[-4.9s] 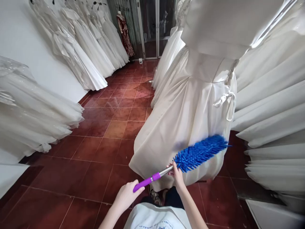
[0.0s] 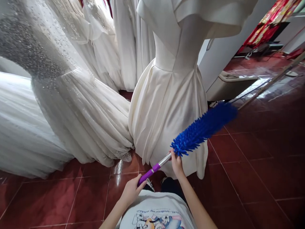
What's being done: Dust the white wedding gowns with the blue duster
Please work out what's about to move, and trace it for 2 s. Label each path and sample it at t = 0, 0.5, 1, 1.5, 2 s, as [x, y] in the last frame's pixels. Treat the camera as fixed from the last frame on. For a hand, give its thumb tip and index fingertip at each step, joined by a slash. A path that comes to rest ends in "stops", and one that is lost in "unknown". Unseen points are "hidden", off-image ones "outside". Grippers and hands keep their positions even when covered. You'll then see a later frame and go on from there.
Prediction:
blue duster with purple handle: [183, 142] [171, 148] [174, 160] [153, 131] [142, 154]
left hand: [146, 182]/[144, 180] [141, 177]/[137, 175] [140, 164]/[138, 165] [115, 143]/[116, 142] [114, 156]/[113, 156]
right hand: [171, 151]/[168, 153] [163, 150]/[161, 155] [168, 156]/[166, 158] [142, 131]/[142, 132] [139, 155]/[138, 156]

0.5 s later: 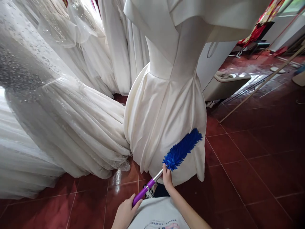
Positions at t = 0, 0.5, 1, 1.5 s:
blue duster with purple handle: [172, 160] [176, 174] [151, 143] [140, 168]
left hand: [140, 199]/[135, 194] [138, 183]/[136, 182] [109, 159]/[111, 156] [108, 174]/[108, 173]
right hand: [163, 162]/[161, 169] [168, 169]/[166, 171] [139, 143]/[139, 144] [137, 168]/[136, 170]

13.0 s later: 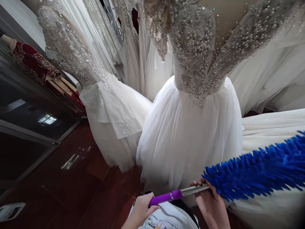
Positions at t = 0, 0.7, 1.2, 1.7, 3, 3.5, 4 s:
blue duster with purple handle: [220, 181] [162, 182] [177, 176] [153, 168] [129, 162] [109, 160] [110, 109]
left hand: [159, 205]/[154, 204] [117, 192]/[116, 192] [122, 193]/[120, 193] [110, 179]/[108, 180] [90, 169]/[90, 171] unknown
right hand: [210, 184]/[205, 182] [154, 176]/[153, 178] unknown

